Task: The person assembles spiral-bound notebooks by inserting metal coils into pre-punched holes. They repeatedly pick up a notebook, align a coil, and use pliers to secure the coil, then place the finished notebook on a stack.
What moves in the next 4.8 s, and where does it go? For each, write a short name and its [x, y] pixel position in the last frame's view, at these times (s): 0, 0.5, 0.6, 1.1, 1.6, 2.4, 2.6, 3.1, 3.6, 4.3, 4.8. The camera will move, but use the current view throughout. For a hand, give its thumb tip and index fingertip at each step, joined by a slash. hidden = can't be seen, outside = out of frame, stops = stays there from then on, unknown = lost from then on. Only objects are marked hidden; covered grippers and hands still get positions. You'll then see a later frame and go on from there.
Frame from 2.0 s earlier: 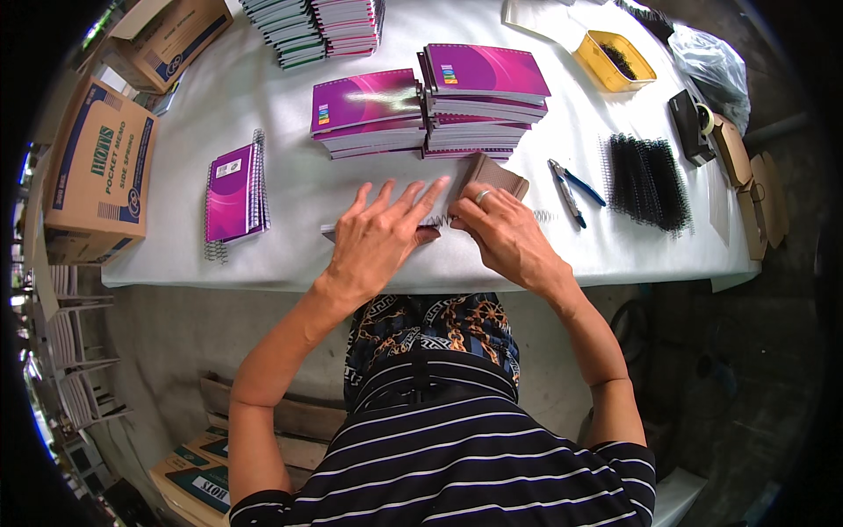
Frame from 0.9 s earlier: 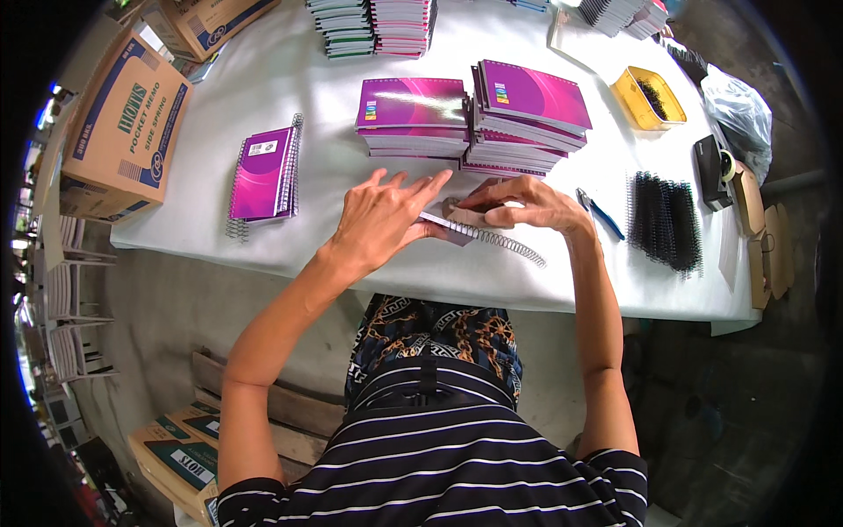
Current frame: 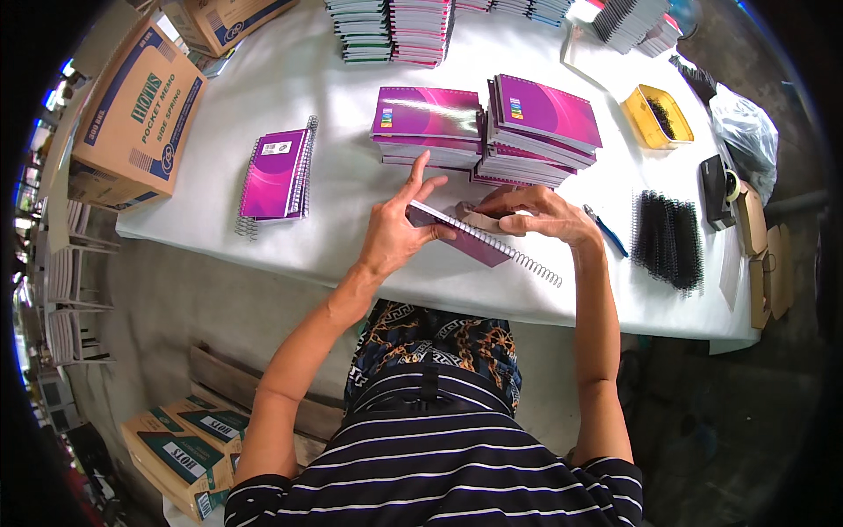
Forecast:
brown leather pad: [485, 220] [484, 213] [475, 219] [542, 208] [520, 229] [520, 229] [520, 229] [520, 229] [520, 229] [559, 216] [586, 234]
blue-handled pliers: [605, 229] [605, 229] [605, 229] [605, 229] [578, 250] [505, 271] [609, 226] [615, 247] stops
purple notebook: [460, 235] [467, 237] [468, 238] [443, 218] [425, 211] [394, 230] [269, 155] [273, 168] stops
purple notebook: [427, 113] [427, 113] [427, 113] [427, 113] [427, 113] [427, 113] [427, 113] [437, 115] [447, 217] [416, 239] [416, 240]
black spiral coil: [501, 246] [487, 237] [482, 237] [449, 208] [445, 218] [404, 226] [287, 151] [300, 162] stops
left hand: [455, 237]/[424, 148] [456, 236]/[427, 152] [458, 236]/[423, 151] [428, 221]/[435, 183] [441, 249]/[429, 202] [394, 260]/[380, 205] [297, 198]/[268, 145] [436, 155]/[441, 91] [420, 268]/[410, 174] [468, 256]/[480, 207] [476, 252]/[477, 207]
right hand: [515, 226]/[489, 214] [507, 224]/[477, 210] [502, 228]/[474, 209] [542, 231]/[543, 202] [568, 247]/[572, 220] [510, 277]/[500, 260] [610, 231]/[610, 220] [507, 199]/[503, 179] [480, 216]/[481, 211] [566, 222]/[565, 208] [618, 199]/[614, 180]

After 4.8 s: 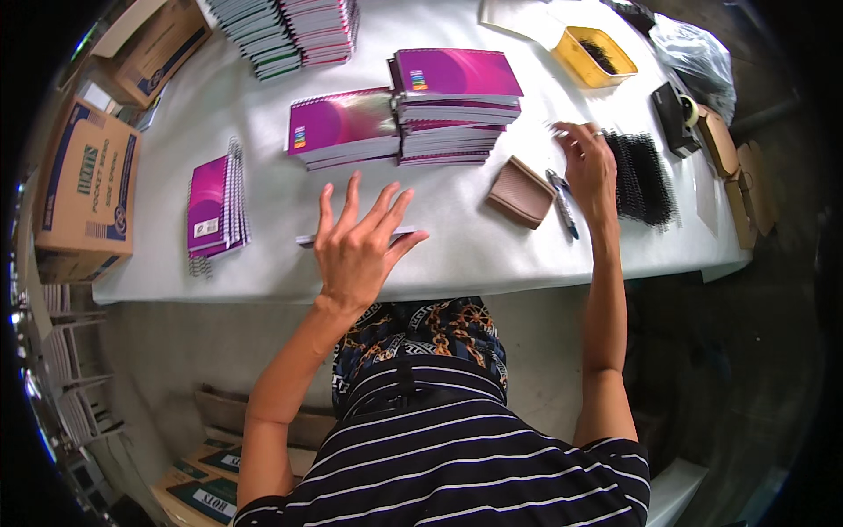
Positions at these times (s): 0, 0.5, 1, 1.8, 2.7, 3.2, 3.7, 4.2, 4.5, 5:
brown leather pad: [522, 192] [522, 192] [522, 192] [501, 210] [414, 217] [398, 215] [416, 198] [418, 208] [415, 206] [415, 202]
purple notebook: [356, 238] [359, 229] [358, 223] [358, 251] [365, 237] [360, 238] [375, 225] [382, 222] [385, 221] [395, 229]
black spiral coil: hidden [465, 204] [453, 214] [453, 271] [457, 249] [437, 245] [447, 223] [457, 233] [457, 233] [451, 231]
left hand: [419, 236]/[409, 190] [421, 231]/[413, 183] [419, 230]/[412, 181] [422, 275]/[442, 229] [388, 251]/[387, 171] [376, 247]/[373, 165] [378, 227]/[318, 144] [387, 225]/[320, 159] [388, 221]/[328, 156] [386, 226]/[351, 164]
right hand: [563, 147]/[555, 127] [445, 218]/[441, 199] [436, 225]/[433, 210] [535, 246]/[509, 192] [454, 221]/[435, 209] [435, 218]/[410, 206] [436, 204]/[425, 199] [462, 211]/[433, 204] [439, 211]/[431, 199] [443, 204]/[424, 195]

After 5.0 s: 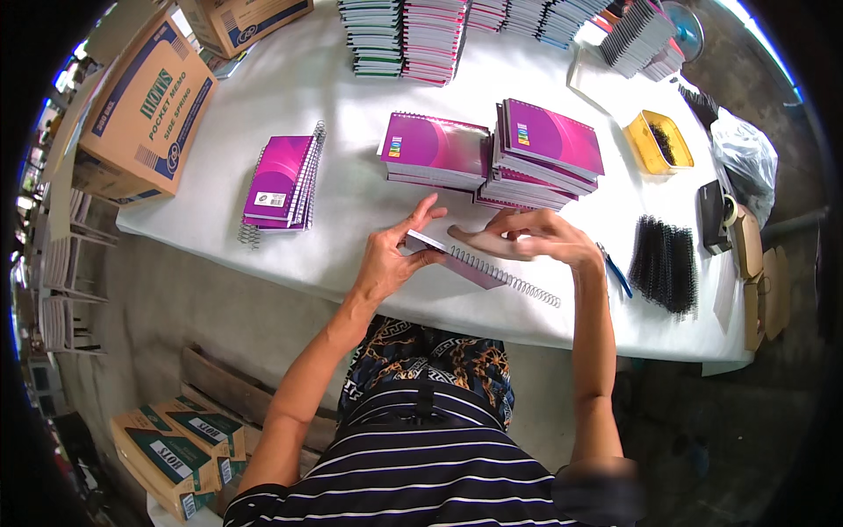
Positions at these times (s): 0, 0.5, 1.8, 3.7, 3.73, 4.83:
brown leather pad: [487, 244] [486, 238] [558, 252] stops
purple notebook: [456, 261] [463, 258] [442, 237] [293, 183] [291, 188] [281, 183]
black spiral coil: [506, 278] [491, 263] [446, 235] [307, 173] stops
left hand: [447, 256]/[433, 188] [444, 255]/[433, 189] [434, 243]/[453, 215] [286, 241]/[278, 161] [272, 236]/[281, 156] [311, 127]/[305, 126]
right hand: [509, 252]/[488, 237] [494, 246]/[481, 235] [450, 242]/[446, 226] [463, 252]/[469, 214] [441, 246]/[446, 202] [291, 253]/[280, 246]

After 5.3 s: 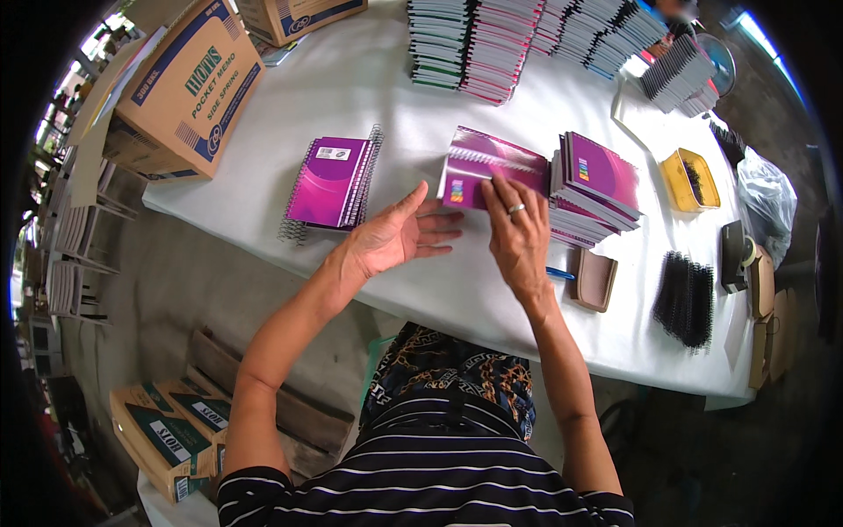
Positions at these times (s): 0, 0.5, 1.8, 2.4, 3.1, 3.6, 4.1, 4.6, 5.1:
brown leather pad: [591, 279] [591, 279] [591, 279] [591, 279] [591, 279] [573, 290] [538, 278] [514, 258] [510, 252]
purple notebook: [490, 186] [479, 277] [475, 270] [471, 264] [469, 266] [474, 288] [476, 271] [481, 266] [484, 264]
black spiral coil: hidden hidden [709, 305] [551, 281] [547, 294] [543, 317] [542, 299] [538, 286] [521, 277]
left hand: [426, 186]/[454, 197] [465, 280]/[471, 217] [493, 282]/[525, 246] [502, 282]/[532, 243] [504, 287]/[542, 253] [480, 301]/[521, 252] [485, 284]/[511, 220] [476, 272]/[499, 205] [478, 266]/[460, 175]
right hand: [494, 219]/[487, 184] [487, 288]/[505, 269] [709, 271]/[713, 280] [533, 284]/[533, 267] [526, 289]/[527, 277] [584, 313]/[568, 279] [575, 284]/[541, 266] [553, 265]/[526, 249] [536, 254]/[519, 245]

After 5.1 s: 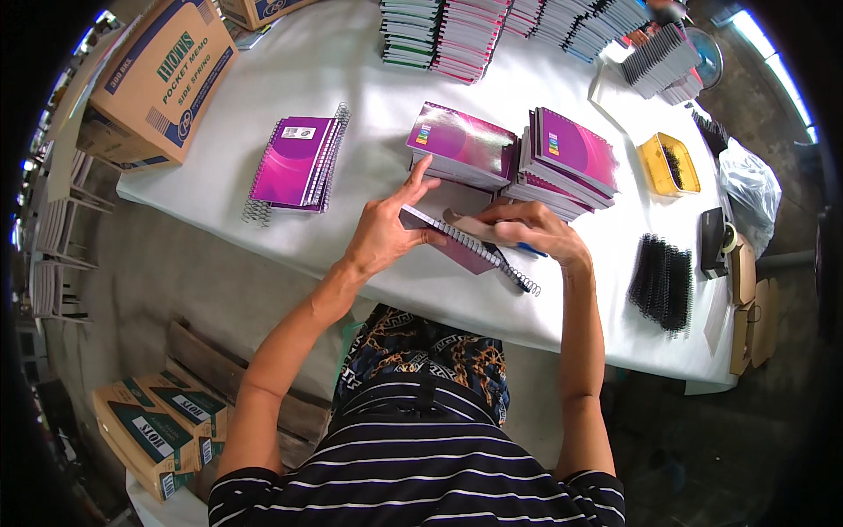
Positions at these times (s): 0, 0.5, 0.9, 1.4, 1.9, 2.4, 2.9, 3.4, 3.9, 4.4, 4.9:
brown leather pad: [477, 228] [474, 213] [450, 212] [573, 259] [568, 265] stops
blue-handled pliers: [511, 258] [511, 258] [511, 258] [511, 258] [470, 276] [430, 297] [426, 293] [483, 241] [522, 251] stops
purple notebook: [450, 241] [451, 240] [450, 238] [443, 232] [418, 217] [425, 219] [421, 220] [297, 153] stops
purple notebook: [462, 141] [462, 141] [462, 141] [462, 141] [462, 141] [462, 141] [462, 141] [462, 141] [438, 179] [435, 249] [430, 243]
black spiral coil: [490, 256] [477, 241] [468, 237] [451, 215] [437, 224] [441, 222] [435, 219] [323, 152] stops
left hand: [445, 244]/[426, 150] [443, 237]/[416, 149] [441, 236]/[406, 149] [426, 228]/[435, 191] [430, 258]/[420, 211] [423, 251]/[417, 208] [413, 250]/[411, 206] [321, 207]/[306, 148] [369, 175]/[407, 184] [423, 253]/[427, 184] [463, 265]/[485, 208]
right hand: [505, 231]/[489, 223] [494, 215]/[476, 213] [463, 215]/[457, 212] [563, 278]/[573, 254] [463, 283]/[462, 254] [425, 303]/[424, 282] [426, 284]/[423, 289] [486, 230]/[493, 211] [450, 223]/[442, 188] [451, 261]/[461, 248] [486, 266]/[499, 243]

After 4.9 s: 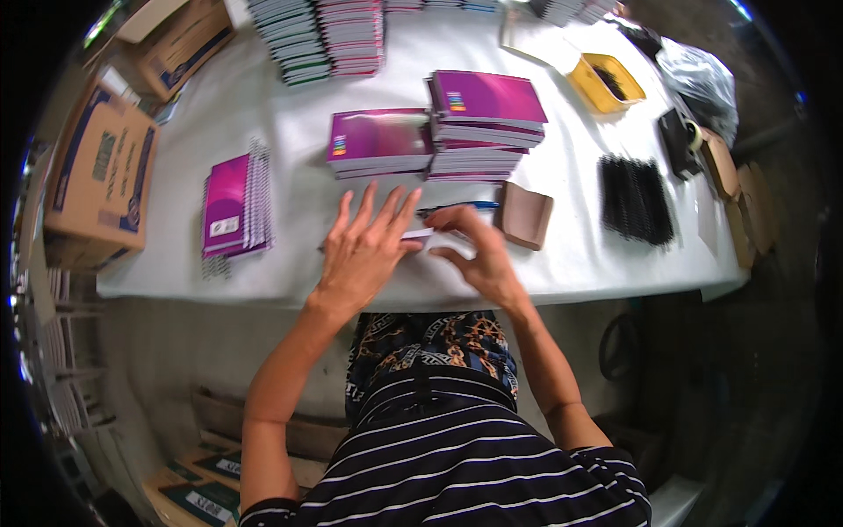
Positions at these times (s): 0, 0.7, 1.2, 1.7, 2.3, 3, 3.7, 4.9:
brown leather pad: [524, 215] [524, 215] [524, 215] [524, 215] [524, 215] [524, 215] [504, 226] [423, 235]
purple notebook: [377, 240] [378, 243] [378, 242] [377, 239] [378, 235] [375, 237] [389, 269] [386, 250]
black spiral coil: hidden hidden hidden [614, 184] [466, 224] [467, 231] [472, 265] [455, 256]
left hand: [417, 249]/[416, 187] [417, 249]/[420, 196] [416, 247]/[427, 198] [415, 244]/[422, 196] [415, 243]/[424, 195] [416, 242]/[422, 197] [412, 274]/[425, 218] [393, 264]/[394, 203]
right hand: [440, 243]/[444, 216] [605, 173]/[612, 170] [607, 170]/[615, 167] [620, 161]/[615, 154] [450, 231]/[444, 215] [451, 237]/[451, 225] [507, 245]/[497, 224] [450, 237]/[421, 230]

